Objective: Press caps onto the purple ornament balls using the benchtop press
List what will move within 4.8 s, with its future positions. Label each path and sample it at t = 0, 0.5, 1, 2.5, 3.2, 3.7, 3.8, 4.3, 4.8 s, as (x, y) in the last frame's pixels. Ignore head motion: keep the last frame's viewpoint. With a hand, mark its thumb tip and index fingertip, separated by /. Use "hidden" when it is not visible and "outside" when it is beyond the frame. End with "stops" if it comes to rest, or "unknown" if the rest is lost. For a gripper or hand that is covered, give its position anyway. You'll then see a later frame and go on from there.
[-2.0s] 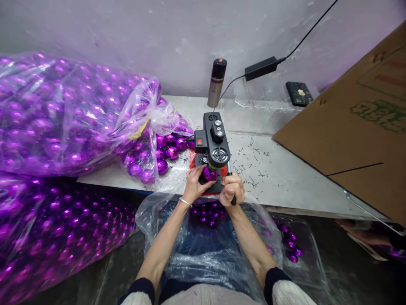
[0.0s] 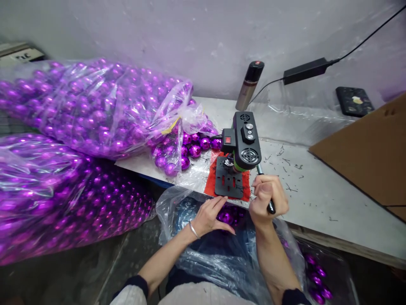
black press lever handle: (270, 204) (265, 204) (268, 204) (260, 206) (268, 207) stops
shiny purple ornament ball: (195, 151) (195, 149) (211, 169) (230, 176) (231, 176) hidden hidden hidden hidden
shiny purple ornament ball: (183, 163) (183, 163) (183, 163) (183, 163) (183, 163) (183, 163) (183, 163) (193, 158) (205, 170)
left hand: (233, 228)/(228, 196) (197, 152)/(203, 151) (211, 170)/(208, 160) (235, 186)/(229, 168) (235, 185)/(229, 168) (220, 207)/(219, 186) (200, 178)/(205, 168) (195, 164)/(197, 153) (201, 165)/(204, 166)
right hand: (260, 183)/(253, 196) (257, 184)/(251, 195) (259, 184)/(251, 195) (257, 193)/(248, 197) (262, 187)/(253, 196) (261, 183)/(252, 195) stops

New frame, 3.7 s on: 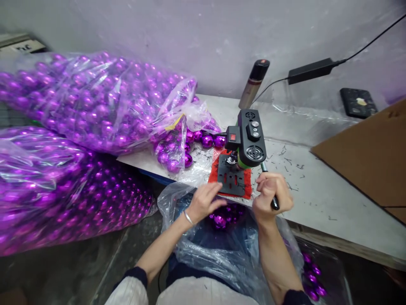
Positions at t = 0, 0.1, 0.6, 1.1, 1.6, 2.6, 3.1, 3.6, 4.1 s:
black press lever handle: (273, 201) (270, 201) (268, 201) (271, 202) (276, 200) (263, 204) (262, 204) (282, 199) (274, 201)
shiny purple ornament ball: (187, 160) (187, 160) (196, 155) (208, 167) (228, 173) (233, 174) (233, 174) (234, 174) hidden
left hand: (222, 204)/(222, 184) (203, 175)/(208, 165) (198, 161)/(200, 151) (204, 162)/(207, 164) (232, 180)/(223, 166) (238, 184)/(232, 167) (237, 183)/(232, 167) (238, 183)/(232, 167) (230, 211)/(229, 190)
right hand: (266, 181)/(256, 193) (264, 181)/(255, 193) (262, 182)/(254, 192) (263, 182)/(255, 192) (266, 179)/(258, 190) (259, 191)/(249, 195) (258, 192)/(249, 195) (269, 178)/(259, 191) (266, 180)/(257, 192)

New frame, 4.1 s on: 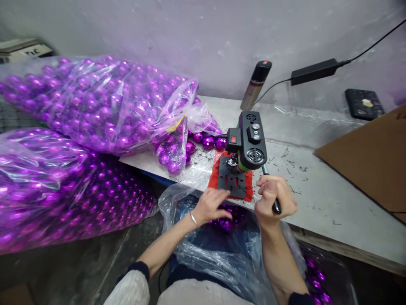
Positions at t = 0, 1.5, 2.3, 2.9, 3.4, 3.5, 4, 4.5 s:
black press lever handle: (275, 204) (271, 204) (271, 205) (264, 207) (263, 207) (262, 207) (284, 202) (273, 203)
shiny purple ornament ball: (190, 147) (217, 175) (234, 175) (235, 177) (235, 176) (235, 176) (235, 176) hidden
left hand: (231, 213)/(229, 192) (224, 179)/(211, 165) (236, 185)/(233, 167) (237, 187)/(234, 169) (237, 188)/(234, 169) (237, 188)/(234, 169) (238, 187)/(233, 169) (229, 232)/(227, 210)
right hand: (267, 183)/(258, 195) (262, 184)/(254, 193) (262, 186)/(254, 195) (259, 190)/(250, 195) (259, 194)/(249, 196) (259, 194)/(249, 197) (272, 180)/(260, 192) (265, 183)/(257, 195)

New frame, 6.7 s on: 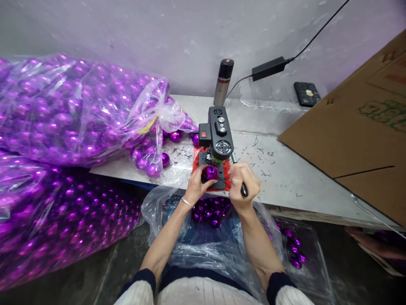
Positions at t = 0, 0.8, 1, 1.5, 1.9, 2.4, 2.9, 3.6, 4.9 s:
black press lever handle: (244, 189) (237, 192) (237, 193) (237, 193) (236, 192) (247, 186) (244, 189) stops
shiny purple ornament ball: (164, 159) (164, 159) (164, 159) (164, 159) (164, 159) (164, 159) (164, 159) (173, 156) (212, 171)
left hand: (217, 180)/(209, 166) (218, 178)/(213, 163) (218, 178)/(213, 163) (218, 177)/(213, 163) (217, 177)/(213, 163) (218, 177)/(212, 162) (210, 205)/(205, 183) (178, 159)/(172, 145) (218, 178)/(212, 162)
right hand: (234, 171)/(228, 181) (230, 178)/(225, 185) (230, 179)/(225, 185) (231, 181)/(225, 186) (231, 183)/(224, 186) (236, 170)/(229, 181) (235, 172)/(229, 183) (234, 172)/(228, 184) (233, 175)/(227, 183)

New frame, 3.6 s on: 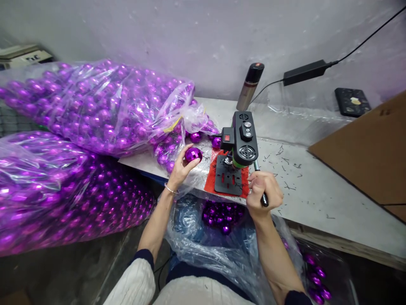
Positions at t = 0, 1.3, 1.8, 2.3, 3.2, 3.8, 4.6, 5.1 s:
black press lever handle: (263, 197) (263, 199) (257, 201) (255, 201) (265, 197) (266, 197) (264, 198) (257, 201)
shiny purple ornament ball: (193, 155) (229, 175) (230, 176) (230, 175) hidden hidden hidden hidden
shiny purple ornament ball: (216, 142) (216, 142) (216, 142) (216, 142) (216, 143) (210, 160) (230, 173) (231, 173)
left hand: (197, 159)/(192, 145) (235, 183)/(229, 166) (235, 184)/(230, 168) (234, 184)/(230, 168) (219, 156)/(216, 145) (213, 160)/(207, 153) (233, 183)/(226, 167) (232, 184)/(226, 168)
right hand: (256, 179)/(248, 190) (254, 181)/(247, 189) (252, 187)/(244, 192) (252, 189)/(243, 192) (257, 179)/(249, 189) (258, 178)/(249, 188) (256, 179)/(247, 188) (251, 187)/(243, 191)

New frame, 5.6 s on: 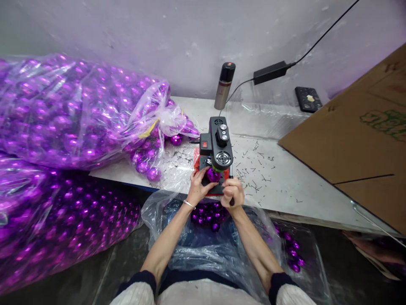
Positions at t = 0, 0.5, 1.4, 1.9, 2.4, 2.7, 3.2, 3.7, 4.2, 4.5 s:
black press lever handle: (232, 199) (247, 196) (241, 197) (242, 198) (246, 198) (253, 191) (249, 196) (247, 199) (239, 201) (238, 202)
shiny purple ornament ball: (213, 175) (215, 207) hidden hidden hidden hidden hidden hidden hidden hidden
shiny purple ornament ball: (153, 174) (153, 174) (158, 171) (191, 175) (198, 174) (201, 172) (210, 169) (214, 174) stops
left hand: (217, 182)/(210, 168) (221, 218)/(214, 191) (167, 171)/(161, 162) (188, 169)/(192, 166) (192, 167)/(195, 169) (202, 170)/(199, 165) (215, 177)/(206, 165) (219, 182)/(212, 167) stops
right hand: (230, 190)/(224, 193) (240, 178)/(232, 190) (236, 181)/(228, 190) (235, 182)/(228, 192) (237, 180)/(231, 190) (242, 172)/(236, 186) (238, 178)/(232, 189) (237, 182)/(230, 191) (233, 189)/(227, 193) (232, 191)/(227, 193)

